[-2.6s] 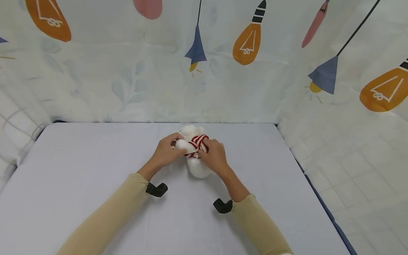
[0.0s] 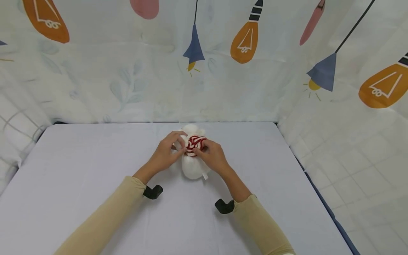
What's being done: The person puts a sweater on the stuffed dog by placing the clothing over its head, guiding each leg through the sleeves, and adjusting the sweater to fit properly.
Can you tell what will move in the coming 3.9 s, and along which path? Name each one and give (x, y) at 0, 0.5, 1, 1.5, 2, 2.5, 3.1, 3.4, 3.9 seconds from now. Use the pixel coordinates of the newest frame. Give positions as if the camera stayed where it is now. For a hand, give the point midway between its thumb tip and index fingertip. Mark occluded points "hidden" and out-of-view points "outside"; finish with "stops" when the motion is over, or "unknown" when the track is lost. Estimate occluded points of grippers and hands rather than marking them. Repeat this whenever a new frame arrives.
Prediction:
white stuffed dog: (193, 152) (192, 152) (192, 152) (193, 153) (193, 154) (192, 156) (190, 156) (189, 155) (178, 154)
red and white striped sweater: (195, 145) (196, 144) (195, 145) (194, 148) (192, 150) (190, 152) (190, 150) (188, 147) (181, 144)
left hand: (178, 148) (180, 145) (181, 148) (179, 146) (177, 148) (175, 149) (176, 152) (174, 149) (162, 150)
right hand: (192, 153) (191, 154) (193, 155) (185, 141) (179, 143) (180, 143) (182, 139) (189, 134) (193, 142)

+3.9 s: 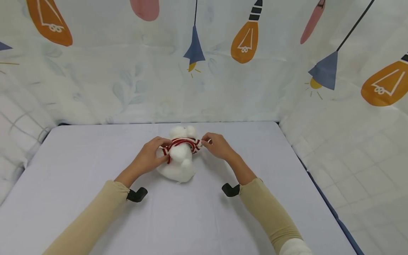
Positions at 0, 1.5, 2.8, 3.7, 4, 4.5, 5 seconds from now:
white stuffed dog: (180, 154) (182, 156) (181, 156) (182, 155) (189, 152) stops
red and white striped sweater: (182, 144) (189, 144) (191, 147) (186, 149) (188, 149) (186, 150) (193, 148)
left hand: (163, 150) (184, 155) (178, 150) (177, 149) (174, 155) (168, 159) (186, 155)
right hand: (194, 142) (191, 145) (191, 144) (184, 148) (189, 143) (194, 142) (196, 143)

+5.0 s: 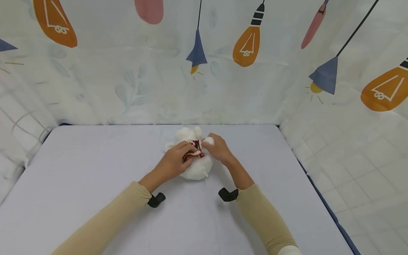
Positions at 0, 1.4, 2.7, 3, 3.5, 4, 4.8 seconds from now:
white stuffed dog: (192, 154) (193, 153) (191, 155) (191, 154) (189, 152) (199, 146) (199, 139)
red and white striped sweater: (194, 149) (192, 149) (191, 153) (190, 150) (186, 149) (192, 143) (198, 140)
left hand: (187, 156) (177, 151) (181, 153) (178, 149) (173, 145) (179, 142) (182, 148)
right hand: (197, 145) (196, 150) (185, 159) (192, 143) (195, 145) (193, 146) (195, 138)

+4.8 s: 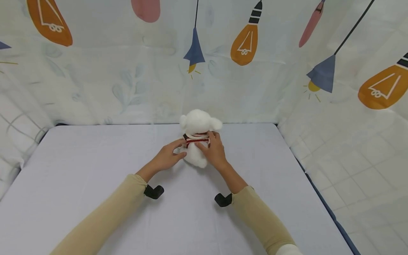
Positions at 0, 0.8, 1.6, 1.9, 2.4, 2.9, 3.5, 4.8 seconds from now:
white stuffed dog: (198, 138) (198, 139) (197, 137) (198, 138) (197, 138) (195, 136) (189, 136) (188, 137)
red and white striped sweater: (196, 140) (198, 140) (198, 137) (199, 142) (198, 143) (200, 141) (190, 143) (188, 144)
left hand: (180, 148) (190, 141) (189, 139) (189, 137) (188, 137) (190, 136) (178, 132) (174, 147)
right hand: (193, 137) (194, 140) (196, 139) (195, 146) (193, 148) (194, 142) (189, 153) (186, 148)

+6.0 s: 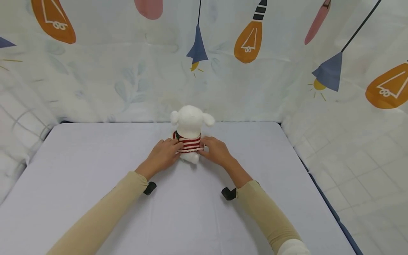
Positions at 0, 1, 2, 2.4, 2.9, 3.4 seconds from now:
left hand: (174, 153) (181, 156) (175, 148) (164, 136) (169, 137) (171, 144)
right hand: (194, 152) (194, 154) (195, 142) (188, 136) (184, 138) (183, 136)

